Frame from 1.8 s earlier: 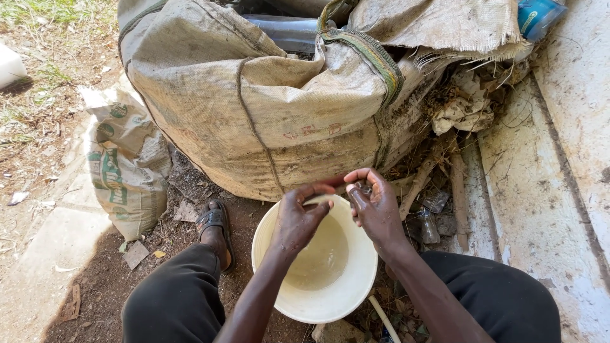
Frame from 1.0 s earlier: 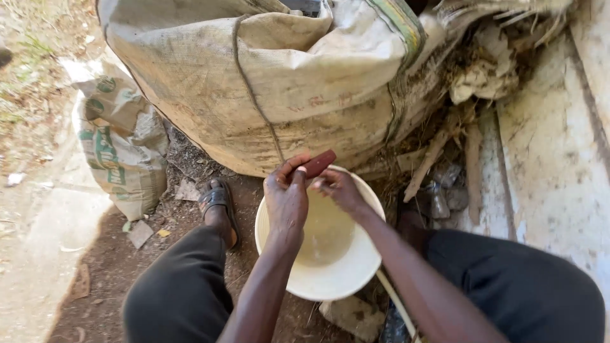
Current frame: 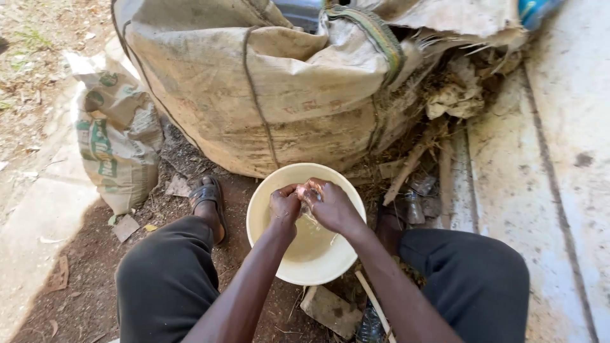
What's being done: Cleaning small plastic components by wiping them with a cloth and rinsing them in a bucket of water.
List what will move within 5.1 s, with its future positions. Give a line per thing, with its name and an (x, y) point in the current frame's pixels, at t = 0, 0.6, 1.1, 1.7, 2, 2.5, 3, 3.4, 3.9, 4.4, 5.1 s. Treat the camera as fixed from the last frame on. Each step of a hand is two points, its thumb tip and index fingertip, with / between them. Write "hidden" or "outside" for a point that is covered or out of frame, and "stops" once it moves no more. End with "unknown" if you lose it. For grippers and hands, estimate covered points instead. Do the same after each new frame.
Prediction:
dark red folded cloth: (302, 198) (325, 152) (328, 155) (325, 155) (327, 146) (335, 151) (330, 152) (328, 147) (341, 146) (337, 169) (340, 148)
small clear plastic component: (303, 191) (336, 160) (337, 152) (360, 141) (350, 151) (345, 150) (340, 157) (346, 150) (342, 156) (341, 156) (347, 150)
left hand: (303, 189)/(310, 187) (317, 164)/(322, 144) (325, 166)/(330, 145) (313, 168)/(321, 147) (329, 160)/(334, 143) (331, 167)/(335, 140) (324, 170)/(328, 144) (320, 165)/(324, 136) (340, 157)/(347, 143) (333, 154)/(341, 152) (333, 160)/(335, 138)
right hand: (305, 193)/(301, 197) (335, 163)/(333, 155) (335, 160)/(334, 156) (362, 144)/(357, 141) (358, 150)/(348, 146) (342, 154)/(348, 148) (340, 162)/(343, 159) (349, 152)/(347, 148) (337, 159)/(341, 149) (335, 158)/(338, 147) (344, 156)/(348, 150)

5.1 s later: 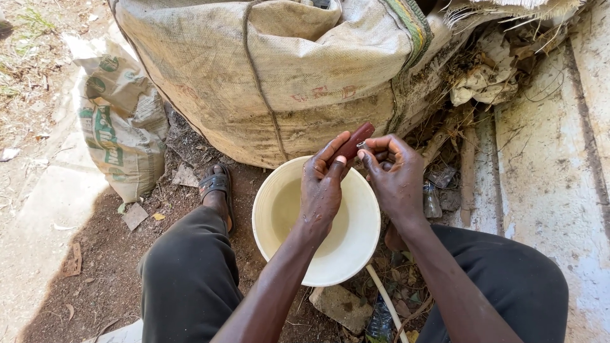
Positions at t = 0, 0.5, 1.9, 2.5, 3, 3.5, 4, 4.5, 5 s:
dark red folded cloth: (353, 143) (346, 149) (349, 150) (344, 148) (343, 146) (348, 150) (342, 153) (343, 150) (341, 146)
small clear plastic component: (361, 146) (353, 154) (348, 162) (355, 151) (349, 151) (344, 166) (354, 152) (352, 151) (345, 154)
left hand: (344, 157)/(348, 132) (338, 164)/(343, 138) (341, 163)/(343, 139) (335, 164)/(336, 138) (335, 162)/(334, 135) (338, 167)/(339, 138) (335, 168)/(336, 141) (336, 163)/(336, 139) (332, 162)/(332, 136)
right hand: (358, 153)/(363, 146) (352, 154)/(356, 152) (350, 157)/(354, 156) (358, 148)/(352, 146) (347, 155)/(351, 147) (346, 161)/(348, 161) (357, 151)/(354, 148) (354, 152)/(353, 144) (345, 157)/(345, 150)

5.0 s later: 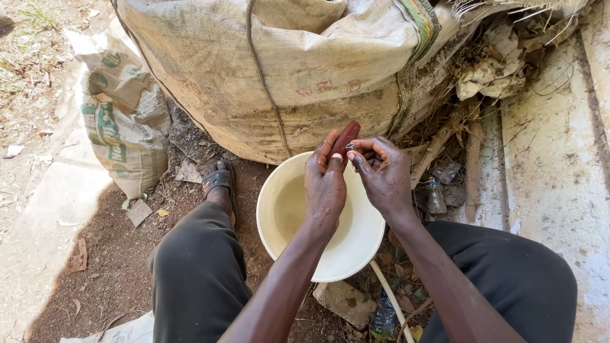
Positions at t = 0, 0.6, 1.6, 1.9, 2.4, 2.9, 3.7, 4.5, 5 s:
small clear plastic component: (350, 148) (358, 142) (358, 146) (357, 148) (345, 154) (363, 144) (350, 152) (358, 144) (363, 143)
left hand: (336, 155)/(336, 130) (342, 163)/(343, 135) (341, 158)/(342, 131) (340, 157)/(340, 131) (334, 158)/(335, 133) (327, 156)/(328, 130) (346, 159)/(351, 130) (330, 162)/(334, 135) (339, 147)/(347, 130)
right hand: (349, 151)/(350, 143) (355, 151)/(356, 152) (356, 152)/(359, 141) (355, 148)/(353, 140) (346, 155)/(347, 152) (368, 142)/(361, 140) (357, 149)/(358, 144) (364, 143)/(359, 138) (371, 143)/(359, 137)

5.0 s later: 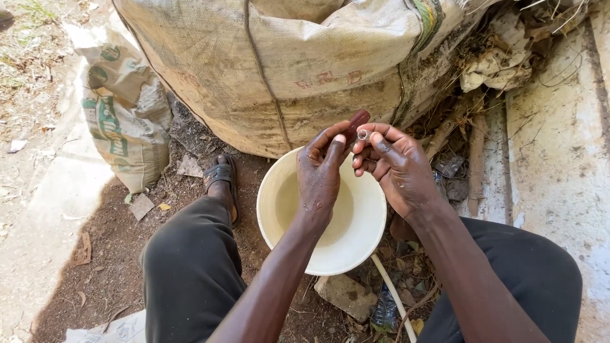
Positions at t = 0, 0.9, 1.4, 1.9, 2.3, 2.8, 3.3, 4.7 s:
dark red folded cloth: (352, 130) (346, 136) (357, 132) (357, 133) (350, 138) (323, 146) (325, 151) hidden
left hand: (339, 139)/(347, 122) (353, 140)/(359, 140) (353, 143)/(360, 136) (345, 146)/(351, 120) (340, 151)/(348, 128) (317, 146)/(320, 130) (315, 154)/(323, 141) (318, 195)/(316, 198)
right hand: (372, 135)/(360, 129) (362, 146)/(360, 133) (357, 146)/(361, 136) (361, 145)/(369, 136) (359, 147)/(361, 141) (330, 184)/(327, 188) (327, 200)/(321, 201) (328, 217)/(330, 216)

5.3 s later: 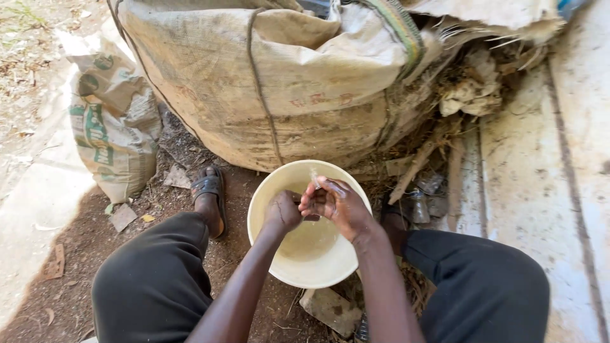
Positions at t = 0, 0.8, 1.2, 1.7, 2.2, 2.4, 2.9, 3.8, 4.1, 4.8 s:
dark red folded cloth: (310, 215) (331, 182) (330, 168) (333, 191) (319, 171) (319, 171) (313, 168) (324, 198) (324, 181) (327, 153)
small clear plastic component: (315, 177) (343, 180) (349, 163) (342, 164) hidden hidden hidden (324, 190) (335, 175) (338, 163)
left hand: (305, 209)/(305, 213) (334, 180)/(347, 174) (331, 169)/(340, 157) (352, 199)/(349, 173) (326, 185)/(328, 166) (326, 181)/(325, 165) (321, 174)/(320, 163) (324, 186)/(333, 190) (319, 177)/(331, 169) (322, 165)/(323, 143)
right hand: (322, 180)/(309, 192) (342, 179)/(338, 170) (346, 170)/(342, 160) (348, 162)/(335, 168) (335, 190)/(332, 192) (323, 197)/(322, 198) (318, 215)/(317, 217) (331, 192)/(330, 198) (337, 178)/(334, 172) (334, 168)/(334, 157)

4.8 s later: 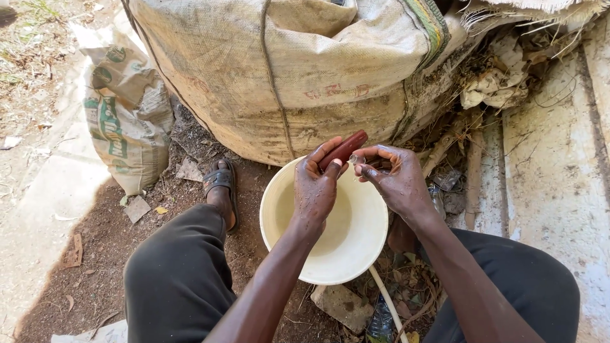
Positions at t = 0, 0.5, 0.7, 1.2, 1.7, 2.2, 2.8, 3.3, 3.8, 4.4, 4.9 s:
dark red folded cloth: (344, 150) (353, 148) (356, 146) (360, 146) (359, 145) (373, 139) (359, 148) (348, 157) (354, 149) (362, 146) (353, 155)
small clear plastic component: (356, 160) (369, 149) (363, 152) (373, 145) (374, 145) (366, 151) (356, 160) (354, 161) (355, 161) (358, 158) (388, 143)
left hand: (339, 162)/(340, 138) (351, 160)/(353, 135) (354, 161)/(357, 134) (355, 161)/(360, 136) (363, 158)/(366, 136) (365, 148)/(369, 144) (352, 147)/(353, 152) (348, 149)/(350, 154) (342, 148)/(355, 148) (348, 157)/(357, 138) (346, 161)/(351, 144)
right hand: (352, 166)/(352, 154) (369, 152)/(370, 145) (368, 154)/(368, 145) (371, 150)/(369, 145) (380, 143)/(377, 139) (368, 151)/(365, 147) (358, 160)/(358, 152) (359, 162)/(358, 154) (355, 161)/(355, 152) (367, 152)/(368, 152) (398, 141)/(386, 138)

